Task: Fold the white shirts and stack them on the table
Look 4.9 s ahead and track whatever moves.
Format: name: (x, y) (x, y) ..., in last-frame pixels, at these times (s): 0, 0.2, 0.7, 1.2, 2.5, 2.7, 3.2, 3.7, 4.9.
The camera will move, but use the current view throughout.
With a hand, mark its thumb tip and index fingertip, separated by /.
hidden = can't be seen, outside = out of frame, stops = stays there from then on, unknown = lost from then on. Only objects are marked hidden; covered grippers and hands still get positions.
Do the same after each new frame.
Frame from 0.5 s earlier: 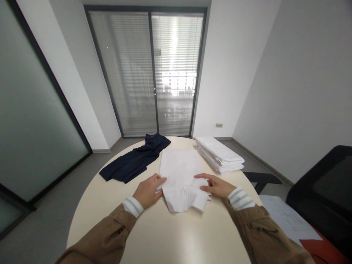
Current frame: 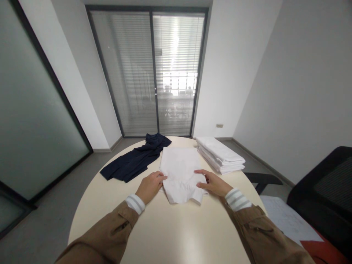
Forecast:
left hand: (162, 183)/(167, 179) (161, 179)/(167, 175) (158, 170)/(159, 166) (160, 174)/(159, 174) (166, 179)/(165, 171) (165, 174)/(164, 170) (163, 171)/(163, 169) (164, 180)/(168, 174) (170, 192)/(169, 190)
right hand: (197, 185)/(194, 174) (197, 180)/(194, 172) (199, 186)/(195, 169) (199, 185)/(194, 174) (197, 182)/(194, 172) (198, 175)/(197, 167) (199, 170)/(198, 166) (195, 182)/(192, 173) (192, 192)/(187, 187)

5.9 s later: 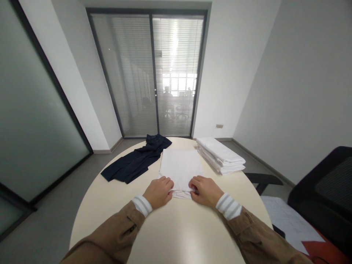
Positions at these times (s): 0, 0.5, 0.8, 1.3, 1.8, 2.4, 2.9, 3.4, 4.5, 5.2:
white shirt: (181, 172) (182, 174) (183, 177) (180, 186) (181, 194) (181, 197) (181, 197) (181, 196) (179, 192) (181, 187)
left hand: (171, 192)/(171, 189) (173, 197)/(172, 193) (176, 201)/(175, 198) (176, 190)/(173, 194) (182, 223)/(191, 195) (159, 163)/(162, 159) (161, 160)/(160, 156) (160, 157)/(160, 155) (161, 152)/(161, 151) (162, 156)/(163, 157)
right hand: (194, 192)/(192, 189) (194, 197)/(192, 194) (192, 189)/(194, 192) (177, 207)/(171, 187) (199, 166)/(194, 160) (197, 161)/(195, 160) (199, 162)/(202, 163) (199, 158)/(196, 156) (195, 158)/(192, 154) (194, 163)/(191, 158)

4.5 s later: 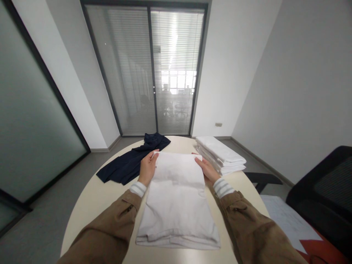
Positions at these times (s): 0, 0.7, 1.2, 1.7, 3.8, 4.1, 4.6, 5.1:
white shirt: (178, 195) (179, 189) (180, 189) (181, 187) (180, 183) (180, 183) (181, 184) (178, 187)
left hand: (159, 153)/(159, 151) (159, 157)/(161, 158) (164, 169)/(164, 163) (163, 175)/(164, 162) (157, 168)/(155, 167) (159, 166)/(159, 162) (169, 174)/(168, 162) (178, 189)/(179, 174)
right hand: (195, 159)/(191, 154) (193, 164)/(191, 158) (194, 169)/(191, 159) (197, 178)/(192, 163) unknown

